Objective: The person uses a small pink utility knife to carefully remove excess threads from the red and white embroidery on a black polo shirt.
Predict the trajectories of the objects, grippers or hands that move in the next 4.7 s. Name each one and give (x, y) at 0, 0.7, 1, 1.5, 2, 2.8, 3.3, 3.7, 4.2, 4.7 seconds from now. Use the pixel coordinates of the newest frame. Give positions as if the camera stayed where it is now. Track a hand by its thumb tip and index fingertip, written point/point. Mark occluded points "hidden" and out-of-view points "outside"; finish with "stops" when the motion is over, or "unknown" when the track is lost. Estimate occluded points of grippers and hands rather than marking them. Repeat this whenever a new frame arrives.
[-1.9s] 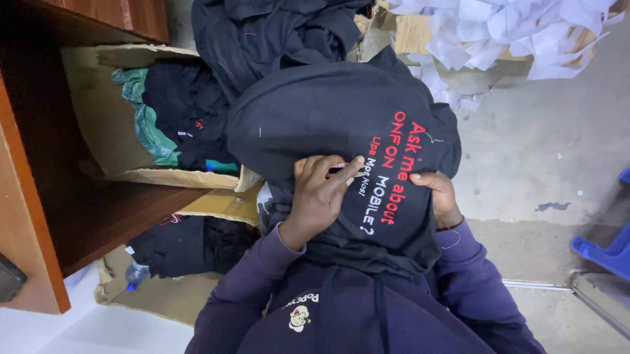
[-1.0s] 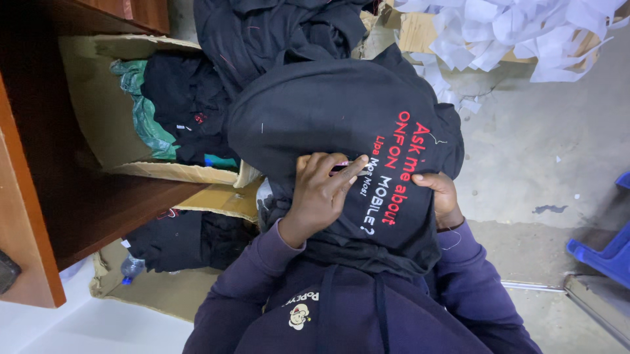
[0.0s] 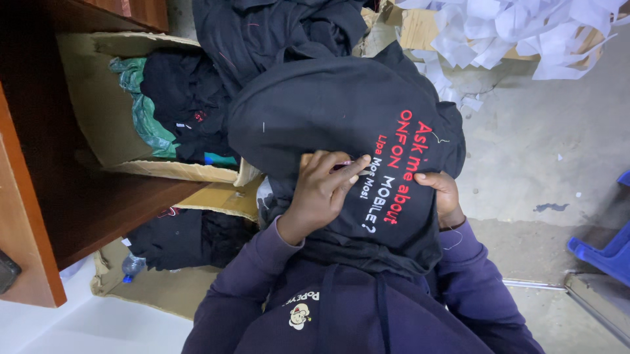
small pink thread cutter: (348, 163) (353, 165) (349, 166) (350, 164) (358, 158) (357, 156) (358, 154) (356, 155) (355, 156) (359, 152)
left hand: (357, 183)/(370, 166) (355, 178)/(369, 167) (356, 180)/(368, 167) (353, 180)/(363, 163) (360, 174)/(373, 155) (360, 171)/(374, 157) (361, 169)/(375, 152) (359, 172)/(370, 152) (358, 171)/(372, 152) (360, 164)/(372, 152)
right hand: (418, 182)/(407, 160) (419, 183)/(408, 162) (418, 186)/(408, 164) (407, 195)/(401, 168) (401, 204)/(396, 169) (399, 206)/(394, 172) (401, 206)/(393, 171) (403, 204)/(394, 167) (403, 206)/(393, 170) (400, 207)/(392, 172)

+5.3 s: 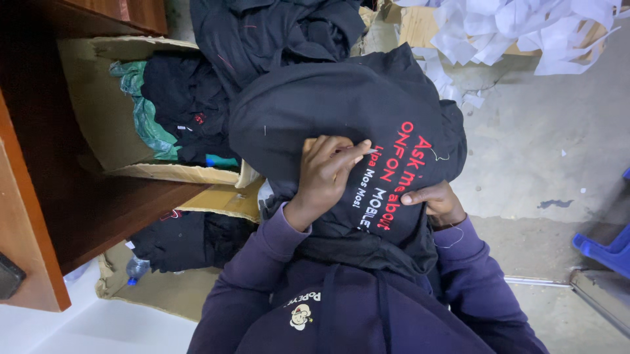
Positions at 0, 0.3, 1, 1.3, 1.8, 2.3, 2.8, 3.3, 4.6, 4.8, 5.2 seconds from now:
small pink thread cutter: (358, 150) (351, 162) (371, 162) (376, 150) (384, 131) (387, 131) (388, 124) stops
black embroidered polo shirt: (348, 152) (349, 152) (353, 150) (360, 146) (364, 138) (369, 132) (375, 133) (378, 132) (375, 128) (376, 126) (370, 129)
left hand: (360, 162)/(372, 149) (355, 181)/(367, 162) (371, 179)/(380, 160) (380, 256)/(406, 278) (388, 149)/(384, 107) (393, 149)/(399, 123) (394, 138)/(397, 118) (390, 138)/(396, 119) (389, 137)/(396, 121) (389, 137)/(397, 123) (387, 131)/(392, 126)
right hand: (401, 206)/(394, 172) (403, 204)/(395, 168) (399, 194)/(403, 155) (390, 195)/(392, 163) (406, 179)/(408, 148) (467, 143)/(421, 128) (412, 132)/(416, 110) (411, 132)/(416, 113) stops

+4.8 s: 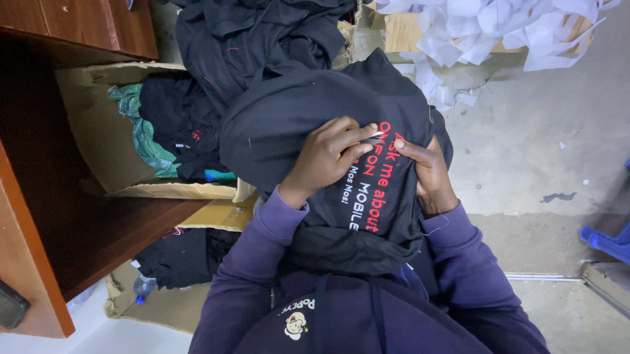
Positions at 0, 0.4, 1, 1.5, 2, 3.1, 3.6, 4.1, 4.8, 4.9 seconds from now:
small pink thread cutter: (369, 139) (371, 136) (369, 134) (248, 136) (219, 147) hidden (195, 165) (162, 171) (91, 183) (134, 167)
black embroidered polo shirt: (335, 161) (333, 162) (328, 164) (406, 190) (360, 188) stops
black embroidered polo shirt: hidden hidden hidden hidden hidden (293, 172) (291, 176) (290, 176) (276, 178) (300, 172)
left hand: (372, 152)/(378, 137) (369, 146)/(374, 141) (370, 146)/(378, 131) (252, 125)/(267, 117) (211, 130)/(214, 122) (242, 168)/(208, 163) (210, 170)/(194, 154) (291, 273)/(276, 245) (136, 166)/(113, 151) (174, 156)/(153, 140)
right hand: (392, 146)/(395, 126) (393, 146)/(396, 127) (392, 146)/(396, 124) (564, 198)/(583, 196) (425, 207)/(417, 200) (364, 158)/(361, 134) (360, 160)/(354, 142) (395, 142)/(360, 142) (386, 174)/(384, 172) (416, 167)/(421, 196)

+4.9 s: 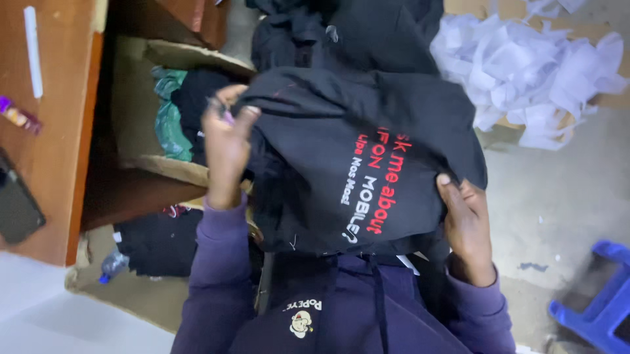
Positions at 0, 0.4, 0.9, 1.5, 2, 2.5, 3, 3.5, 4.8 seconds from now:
small pink thread cutter: (222, 111) (306, 179) (407, 261) (385, 211) (388, 219) (393, 217) (393, 211) (392, 209) (391, 202)
black embroidered polo shirt: (354, 157) (360, 153) (352, 149) (363, 155) (366, 161) (366, 163) (368, 161) (368, 160) (375, 160)
left hand: (257, 113)/(246, 95) (384, 239)/(393, 204) (408, 266)/(404, 264) (391, 225)/(387, 186) (391, 234)/(395, 215) (394, 232)/(401, 218) (389, 223)/(394, 210) (388, 220)/(396, 203) (390, 211)/(393, 198)
right hand: (445, 181)/(444, 206) (457, 166)/(448, 158) (422, 211)/(386, 191) (420, 174)/(429, 166) (431, 181)/(421, 181) (431, 183)/(423, 190) (429, 188)/(419, 190) (421, 199)/(417, 186) (416, 202)/(421, 186)

